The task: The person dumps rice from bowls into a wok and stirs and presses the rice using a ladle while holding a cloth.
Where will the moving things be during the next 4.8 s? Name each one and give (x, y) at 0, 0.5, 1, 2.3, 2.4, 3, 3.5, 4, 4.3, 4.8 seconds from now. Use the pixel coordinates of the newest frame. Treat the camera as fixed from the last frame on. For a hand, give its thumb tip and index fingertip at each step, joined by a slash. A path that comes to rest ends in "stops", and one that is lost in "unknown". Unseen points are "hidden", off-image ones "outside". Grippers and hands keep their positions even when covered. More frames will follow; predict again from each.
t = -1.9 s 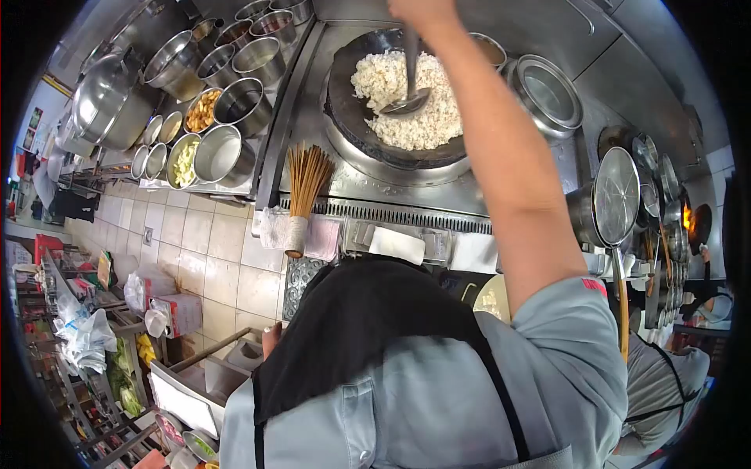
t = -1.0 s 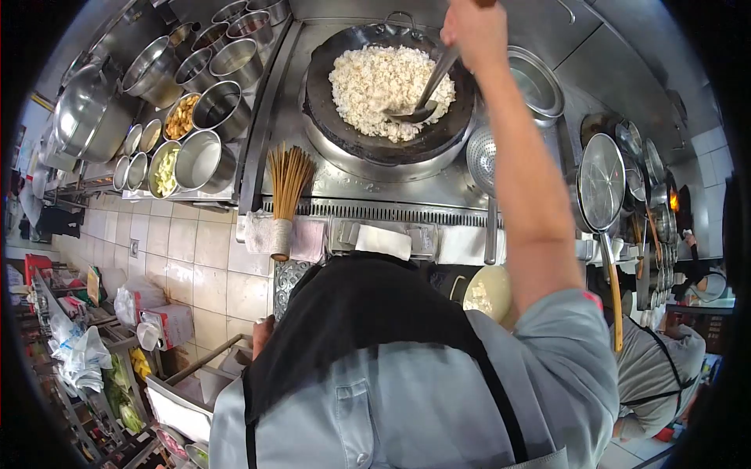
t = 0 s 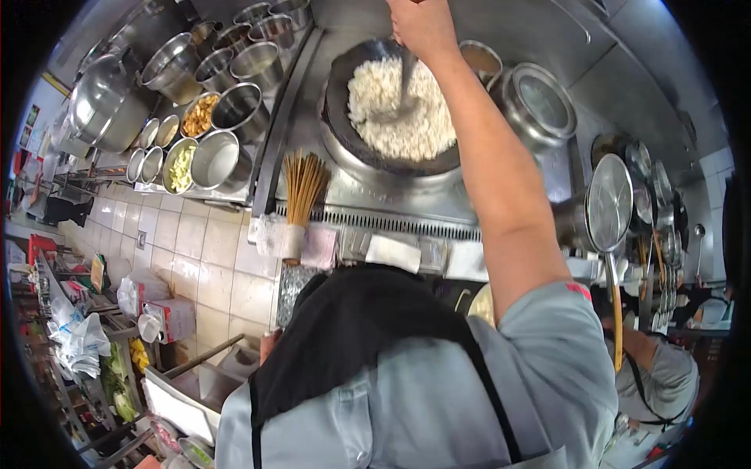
steel ladle with wooden grip: (406, 80) (410, 62) (401, 48) (413, 57) (403, 69) (421, 153) stops
crumpled white cloth: hidden hidden hidden hidden hidden (270, 316) (265, 331) (265, 330) (265, 330) (251, 262)
left hand: (280, 333)/(278, 339) (279, 336)/(277, 344) (281, 334)/(282, 336) (282, 335)/(285, 337) (282, 336)/(286, 337) (284, 324)/(281, 320) (282, 333)/(268, 330) (274, 355)/(261, 352) (277, 331)/(268, 330) (234, 245)/(252, 240)
right hand: outside outside outside outside outside (436, 297)/(440, 295) (421, 268)/(413, 268) (421, 268)/(417, 265) (413, 286)/(410, 287) (458, 184)/(437, 199)

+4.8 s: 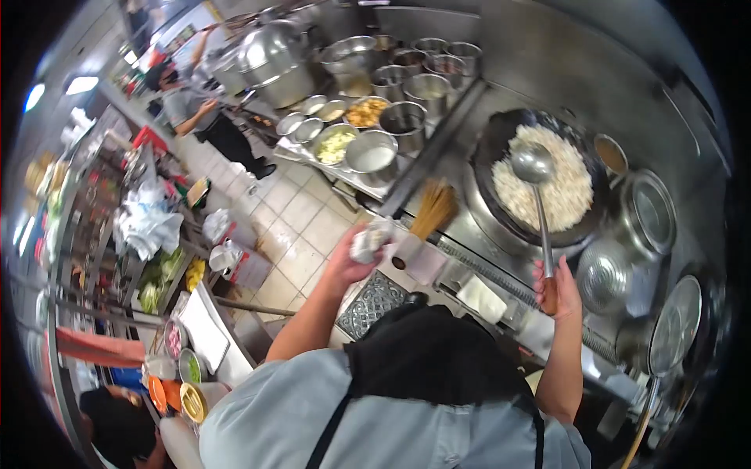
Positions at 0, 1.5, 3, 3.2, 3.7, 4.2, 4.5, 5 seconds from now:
steel ladle with wooden grip: (542, 220) (543, 295) (566, 211) (549, 208) (539, 203) (542, 221) (543, 243) (539, 222)
black wok with rice: (541, 177) (533, 197) (542, 177) stops
crumpled white cloth: (368, 244) (505, 263) (502, 242) (488, 274) (379, 281) (349, 328) (354, 325) (352, 285)
left hand: (362, 223)/(378, 227) (513, 231)/(522, 237) (514, 219)/(515, 234) (499, 246)/(503, 262) (375, 259)/(393, 268) (348, 310)/(351, 317) (354, 309)/(357, 315) (349, 267)/(358, 272)
right hand: (561, 256)/(540, 263) (556, 354)/(564, 331) (571, 270)/(581, 252) (559, 255)/(568, 238) (552, 258)/(561, 242) (557, 284)/(566, 266) (558, 306)/(566, 288) (550, 285)/(559, 267)

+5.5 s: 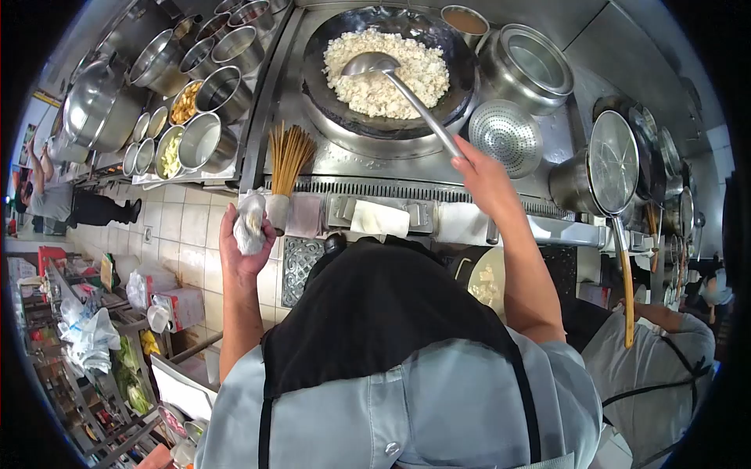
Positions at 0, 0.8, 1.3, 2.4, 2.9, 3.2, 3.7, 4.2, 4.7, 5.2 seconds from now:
steel ladle with wooden grip: (419, 107) (426, 135) (428, 156) (431, 143) (451, 50) (417, 49) (371, 30) (371, 43) (404, 27) (376, 34)
crumpled white cloth: (250, 223) (378, 140) (369, 163) (378, 142) (323, 200) (236, 271) (267, 312) (264, 300) (268, 308) (269, 303)
left hand: (228, 205)/(253, 201) (376, 118)/(382, 123) (364, 150)/(372, 150) (371, 121)/(377, 125) (313, 168)/(335, 173) (222, 258)/(234, 256) (256, 297)/(266, 302) (270, 295)/(272, 303) (278, 307)/(278, 313) (282, 307)/(280, 306)
right hand: (457, 162)/(459, 139) (450, 204)/(458, 178) (471, 217)/(469, 194) (463, 200)/(453, 185) outside/(508, 17) outside/(455, 8) outside outside outside outside

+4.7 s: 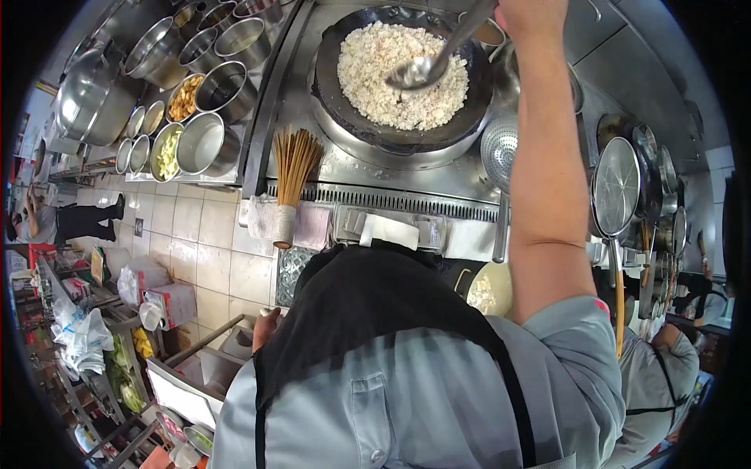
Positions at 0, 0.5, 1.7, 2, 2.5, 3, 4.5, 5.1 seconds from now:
steel ladle with wooden grip: (448, 49) (413, 50) (469, 72) (443, 70) (442, 65) (450, 17) (466, 87) (436, 145)
crumpled white cloth: (268, 313) (269, 309) (269, 310) (274, 313) (267, 314) (261, 307) (243, 247) (390, 155)
left hand: (278, 313)/(277, 318) (283, 313)/(280, 311) (284, 315)/(283, 313) (286, 317)/(287, 318) (279, 317)/(276, 320) (271, 303)/(273, 311) (224, 224)/(247, 218) (391, 132)/(398, 136)
right hand: outside outside outside outside outside outside (493, 17)/(494, 43) (442, 197)/(447, 177)

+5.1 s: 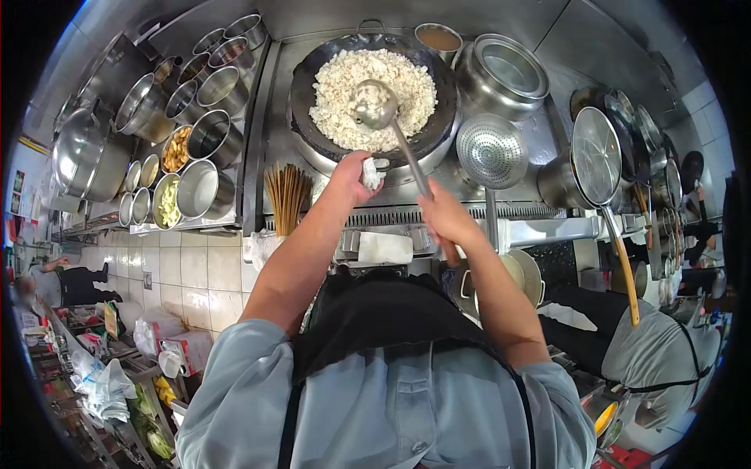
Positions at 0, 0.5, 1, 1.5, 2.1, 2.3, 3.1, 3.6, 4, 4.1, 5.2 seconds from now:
steel ladle with wooden grip: (408, 155) (423, 175) (439, 217) (424, 155) (397, 133) (400, 149) (400, 149) (400, 149) (400, 149) (400, 149) (371, 129)
black wok with rice: (374, 97) (377, 114) (371, 130) (373, 106) (374, 98) stops
crumpled white cloth: (372, 174) (370, 195) (374, 209) (362, 183) (345, 240) (290, 271) (296, 332) (301, 331) (294, 329) (272, 320) (348, 192)
left hand: (368, 152)/(376, 155) (365, 185)/(373, 182) (366, 180)/(373, 181) (358, 164)/(363, 163) (339, 211)/(352, 218) (275, 254)/(293, 245) (280, 316)/(292, 320) (289, 314)/(299, 319) (270, 313)/(283, 314) (252, 307)/(266, 304) (332, 172)/(350, 173)
right hand: (423, 201)/(425, 182) (456, 238)/(456, 198) (486, 282)/(478, 245) (462, 230)/(465, 197) (423, 178)/(425, 152) (429, 201)/(407, 160) (675, 408)/(638, 455) (659, 396)/(646, 396) (655, 395)/(645, 410) (610, 304)/(593, 282) (410, 181)/(411, 157)

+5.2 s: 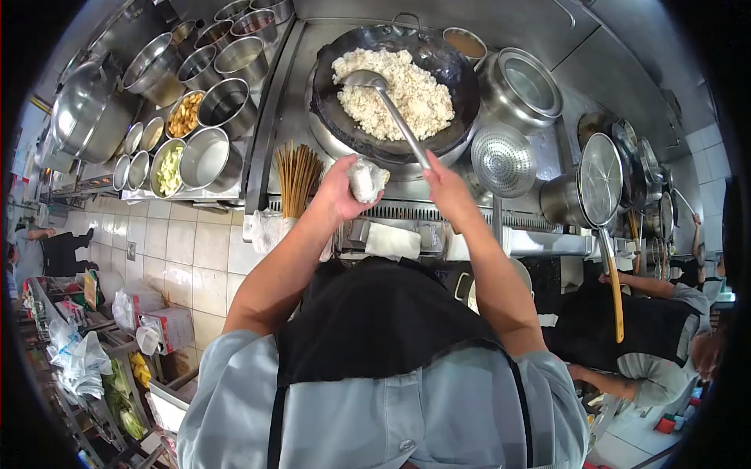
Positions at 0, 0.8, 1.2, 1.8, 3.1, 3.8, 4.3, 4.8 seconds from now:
steel ladle with wooden grip: (399, 121) (457, 197) (451, 185) (445, 163) (412, 77) (446, 79) (433, 68) (409, 69)
black wok with rice: (395, 93) (404, 119) (401, 112) (403, 112) (407, 92) stops
crumpled white cloth: (366, 181) (388, 185) (385, 180) (385, 191) (283, 327) (280, 321) (278, 324) (267, 323)
left hand: (353, 158)/(371, 162) (386, 166)/(395, 167) (378, 167)/(385, 167) (379, 169)/(384, 170) (272, 310)/(280, 315) (278, 309)/(281, 311) (278, 313)/(282, 314) (277, 321)/(279, 327)
right hand: (432, 178)/(435, 155) (497, 260)/(491, 230) (489, 260)/(489, 227) (474, 230)/(474, 208) outside/(451, 21) outside/(477, 5) outside outside

